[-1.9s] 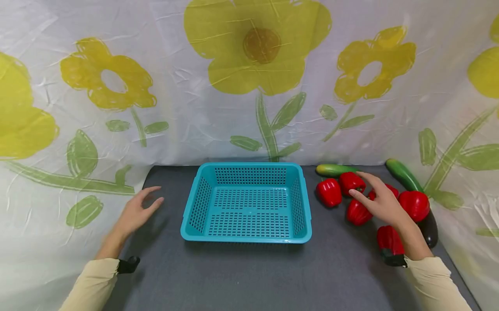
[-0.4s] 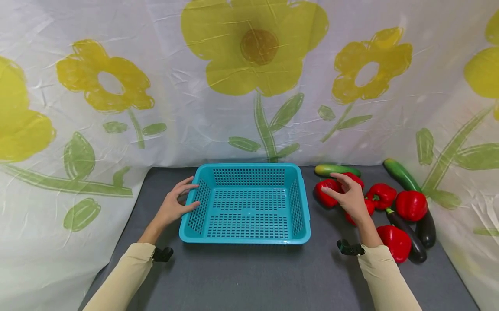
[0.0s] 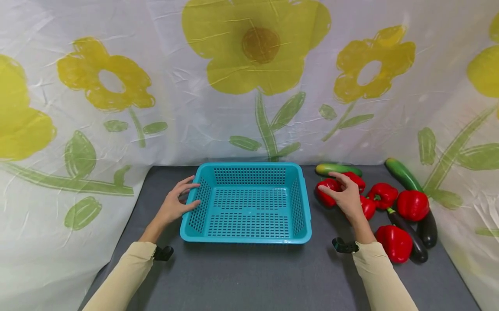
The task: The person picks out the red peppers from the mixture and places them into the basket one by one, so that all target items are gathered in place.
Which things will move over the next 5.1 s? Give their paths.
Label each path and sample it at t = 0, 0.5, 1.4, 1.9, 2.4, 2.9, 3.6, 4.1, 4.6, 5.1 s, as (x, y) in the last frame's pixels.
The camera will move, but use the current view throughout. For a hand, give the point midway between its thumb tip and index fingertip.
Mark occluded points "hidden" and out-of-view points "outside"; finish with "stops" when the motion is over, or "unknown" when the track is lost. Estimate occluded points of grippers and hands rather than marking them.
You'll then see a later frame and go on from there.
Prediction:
red bell pepper: (327, 192) (327, 192) (327, 190) (329, 188) (318, 178) (306, 173) (289, 169) (274, 174) (266, 182) (266, 187)
right hand: (315, 179) (312, 183) (318, 181) (322, 178) (313, 170) (302, 164) (284, 161) (270, 166) (262, 173) (262, 178)

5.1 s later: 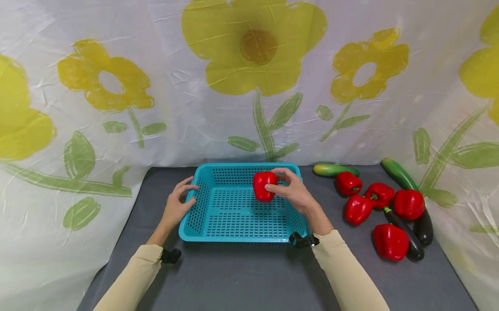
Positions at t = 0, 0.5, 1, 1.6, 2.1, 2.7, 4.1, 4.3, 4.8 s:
red bell pepper: (265, 187) (247, 183) (239, 188) (234, 193) stops
right hand: (260, 178) (242, 176) (234, 181) (228, 186) (227, 186) (233, 182) (276, 181) (285, 182) (309, 186)

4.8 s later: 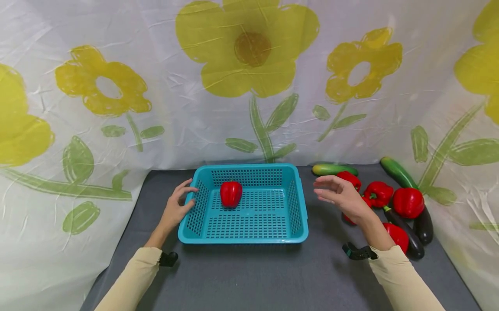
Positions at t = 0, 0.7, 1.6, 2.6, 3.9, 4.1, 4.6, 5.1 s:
red bell pepper: (356, 211) (356, 211) (356, 211) (357, 208) (356, 206) (356, 204) (351, 197) (344, 195)
right hand: (307, 186) (341, 189) (355, 195) (345, 199) (342, 199) (342, 197) (343, 190) (339, 188)

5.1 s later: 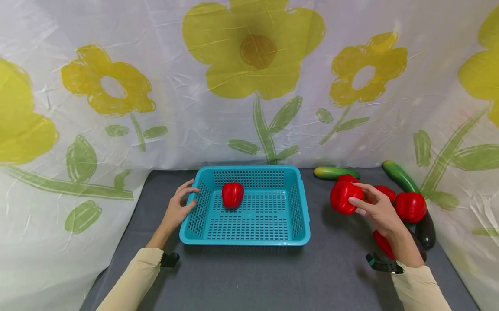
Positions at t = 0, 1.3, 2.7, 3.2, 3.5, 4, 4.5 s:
red bell pepper: (346, 198) (313, 181) (270, 176) (262, 179) (258, 181) (255, 183) (256, 186)
right hand: (341, 191) (308, 174) (266, 168) (258, 172) (254, 172) (250, 174) (250, 177)

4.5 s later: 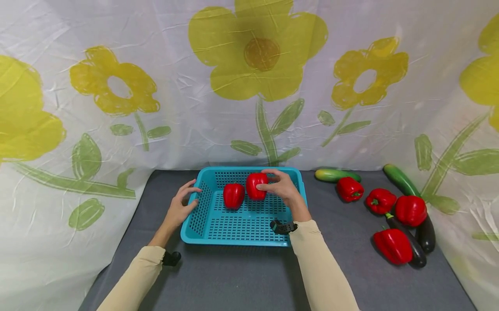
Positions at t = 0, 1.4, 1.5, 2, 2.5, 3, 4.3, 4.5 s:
red bell pepper: (257, 187) (255, 196) stops
right hand: (252, 178) (249, 187) (249, 188) (249, 187) (253, 183) (260, 174) (292, 183) (298, 187)

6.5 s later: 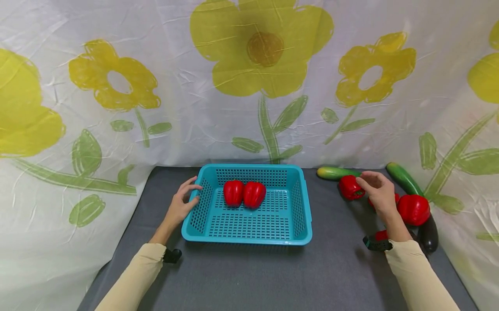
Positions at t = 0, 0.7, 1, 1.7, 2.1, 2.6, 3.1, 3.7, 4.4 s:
red bell pepper: (352, 187) (352, 187) (352, 187) (351, 187) (352, 187) (350, 185) (349, 182) (342, 181) (334, 179)
right hand: (348, 176) (343, 176) (341, 177) (338, 181) (338, 182) (337, 179) (337, 177) (334, 177) (324, 176)

